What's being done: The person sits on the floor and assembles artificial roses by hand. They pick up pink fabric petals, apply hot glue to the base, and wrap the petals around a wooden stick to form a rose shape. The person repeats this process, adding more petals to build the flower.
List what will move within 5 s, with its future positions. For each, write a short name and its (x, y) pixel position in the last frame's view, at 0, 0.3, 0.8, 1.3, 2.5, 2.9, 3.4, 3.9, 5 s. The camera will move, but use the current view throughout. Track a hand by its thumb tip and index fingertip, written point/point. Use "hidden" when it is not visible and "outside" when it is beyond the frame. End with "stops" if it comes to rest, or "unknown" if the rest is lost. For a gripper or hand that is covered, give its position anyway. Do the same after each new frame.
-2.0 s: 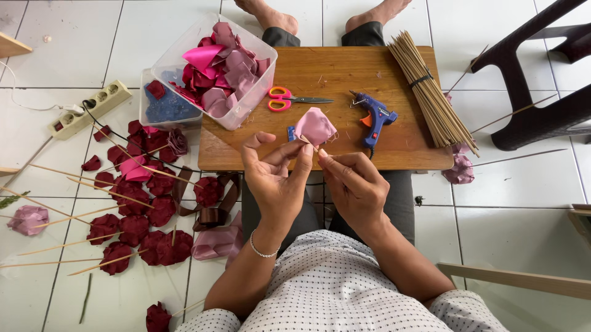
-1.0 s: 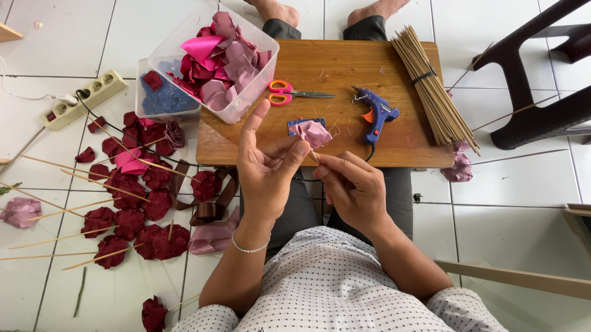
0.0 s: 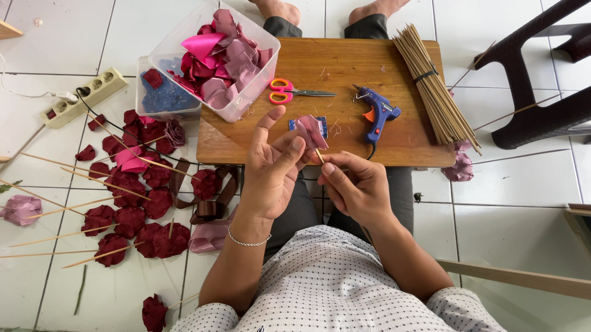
wooden stick with pink rose bud: (314, 141) (315, 142) (314, 144) (316, 145) (323, 126) (306, 108) (320, 108) (351, 99) (351, 99)
blue hot glue gun: (380, 108) (380, 108) (380, 108) (380, 108) (380, 108) (380, 108) (380, 108) (376, 104) (347, 113)
left hand: (300, 142)/(282, 110) (306, 146)/(292, 110) (322, 162)/(292, 104) (323, 157)/(284, 102) (276, 114)/(257, 93) (210, 95)/(215, 89) (215, 77)/(215, 68) (228, 48)/(219, 55) (301, 104)/(296, 92)
right hand: (328, 167)/(317, 159) (333, 165)/(321, 167) (332, 163)/(320, 169) (332, 168)/(319, 174) (338, 140)/(338, 135) (318, 130)/(321, 124) (340, 129)/(347, 119) (365, 119)/(385, 122) (344, 122)/(349, 122)

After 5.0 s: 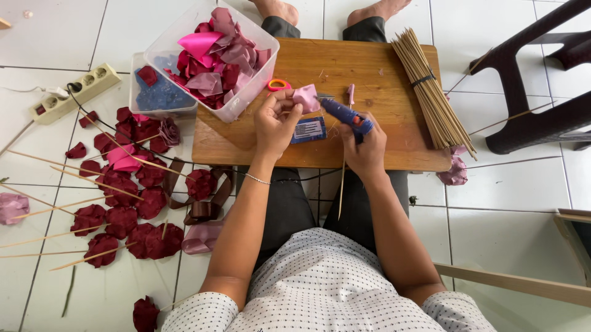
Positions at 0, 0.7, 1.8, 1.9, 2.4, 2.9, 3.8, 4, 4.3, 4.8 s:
wooden stick with pink rose bud: (351, 100) (351, 100) (351, 100) (351, 100) (351, 100) (351, 100) (359, 92) (363, 118) (364, 156) (338, 167)
blue hot glue gun: (347, 116) (335, 123) (347, 116) (348, 115) (373, 106) (397, 114) stops
pink fabric petal: (307, 98) (300, 95) (306, 104) (308, 105) (316, 110) (321, 178) (243, 140) (280, 143) (325, 151) (337, 167)
left hand: (300, 105)/(295, 94) (294, 100)/(291, 93) (303, 106)/(301, 100) (303, 107)/(302, 101) (310, 115)/(312, 106) (309, 178)/(309, 170) (231, 146)/(228, 146) (267, 144)/(264, 144) (306, 148)/(304, 149) (323, 162)/(322, 161)
right hand: (343, 125)/(347, 125) (326, 128)/(342, 132) (338, 121)/(351, 128) (339, 121)/(351, 129) (372, 114)/(357, 123) (380, 121)/(391, 138) (356, 118)/(355, 108) (375, 133)/(366, 129) (373, 163)/(379, 157) (360, 172)/(363, 171)

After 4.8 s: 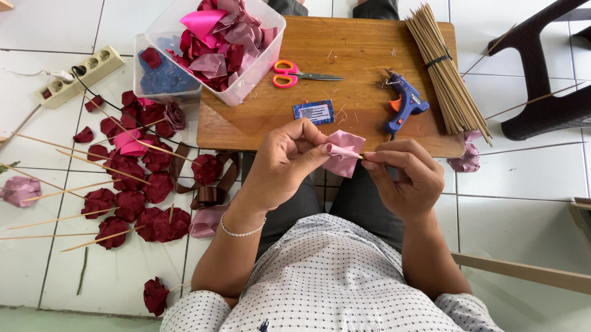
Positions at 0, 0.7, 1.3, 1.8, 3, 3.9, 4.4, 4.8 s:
wooden stick with pink rose bud: (344, 152) (343, 149) (349, 142) (349, 139) (338, 131) (331, 146) (357, 213) (358, 217)
pink fabric petal: (344, 152) (341, 147) (357, 132) (356, 133) (342, 125) (332, 144) (359, 213) (361, 217)
left hand: (329, 146)/(328, 145) (332, 135)/(338, 138) (360, 157)/(348, 115) (358, 153)/(320, 100) (342, 140)/(301, 97) (357, 155)/(337, 118) (360, 220)/(369, 156) (364, 221)/(377, 211)
right hand: (367, 157)/(371, 156) (360, 158)/(364, 159) (360, 158)/(368, 155) (362, 161)/(371, 158) (352, 151)/(349, 155) (353, 161)/(356, 163) (356, 226)/(368, 200) (363, 232)/(375, 204)

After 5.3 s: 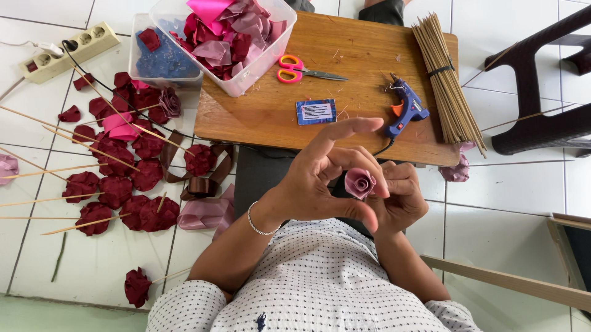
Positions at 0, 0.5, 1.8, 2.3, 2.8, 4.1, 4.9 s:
wooden stick with pink rose bud: (360, 184) (367, 183) (343, 146) (289, 91) (291, 88) (310, 82) (310, 82)
blue hot glue gun: (408, 102) (408, 102) (408, 102) (408, 102) (408, 102) (419, 104) (425, 106)
translucent glue stick: hidden hidden hidden hidden hidden (454, 154) (468, 162)
left hand: (371, 230)/(374, 124) (366, 190)/(374, 164) (349, 168)/(330, 102) (297, 95)/(276, 78) (304, 102)/(277, 79) (424, 135)/(408, 115) (416, 129)/(411, 118)
right hand: (365, 191)/(379, 191) (365, 189)/(378, 188) (330, 177)/(345, 169) (315, 173)/(319, 173) (318, 172)/(315, 173) (440, 128)/(447, 125) (445, 118)/(456, 122)

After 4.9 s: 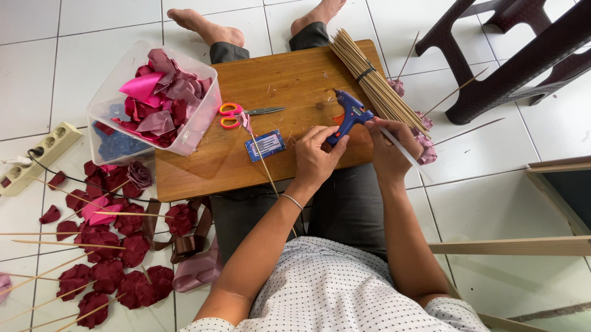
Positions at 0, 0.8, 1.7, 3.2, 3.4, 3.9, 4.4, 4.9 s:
blue hot glue gun: (352, 113) (358, 118) (345, 113) (294, 163) (292, 163) (300, 157) (305, 154) (298, 164)
pink fabric petal: hidden hidden hidden (253, 132) (256, 132) (255, 134) (269, 146) (270, 148)
translucent glue stick: (403, 152) (394, 166) (388, 150) (356, 205) (357, 202) (365, 195) (369, 195) (359, 203)
left hand: (347, 137)/(340, 128) (261, 138)/(259, 145) (172, 92)/(190, 76) (248, 139)/(245, 132) (250, 138)/(247, 133) (252, 138)/(249, 134) (264, 149)/(264, 144) (265, 150)/(266, 145)
right hand: (369, 120)/(379, 121) (357, 125)/(348, 123) (349, 113)/(337, 122) (295, 170)/(307, 169) (293, 170)/(307, 170) (302, 164)/(318, 167) (308, 159)/(322, 162) (304, 170)/(310, 172)

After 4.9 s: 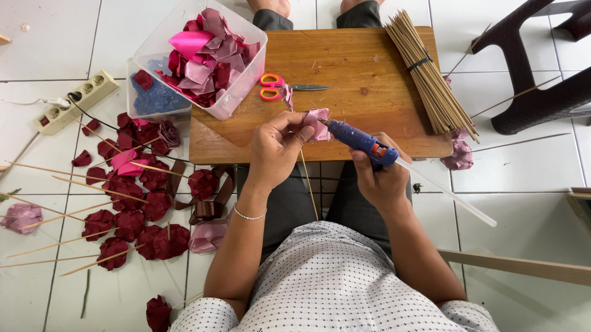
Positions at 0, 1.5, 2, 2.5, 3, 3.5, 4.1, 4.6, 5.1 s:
wooden stick with pink rose bud: (289, 100) (289, 100) (289, 100) (289, 100) (360, 160) (359, 191) (340, 179) (342, 187) (345, 179)
blue hot glue gun: (362, 143) (353, 146) (381, 99) (368, 104) stops
pink fabric petal: (318, 124) (307, 115) (294, 118) (249, 123) (286, 152) (331, 171) (338, 171) (346, 179) (351, 176)
translucent glue stick: (446, 192) (433, 196) (452, 107) (424, 123) stops
left hand: (312, 126)/(314, 120) (298, 118)/(300, 112) (285, 123)/(283, 115) (239, 127)/(238, 125) (276, 159)/(273, 155) (313, 174)/(312, 178) (320, 170)/(338, 160) (351, 191)/(343, 149) (349, 186)/(337, 140)
right hand: (354, 151)/(356, 155) (346, 150)/(361, 160) (375, 107)/(379, 126) (298, 113)/(301, 110) (331, 168)/(344, 165) (356, 183)/(368, 181) (347, 176)/(356, 178) (343, 187)/(354, 189) (344, 187)/(356, 188)

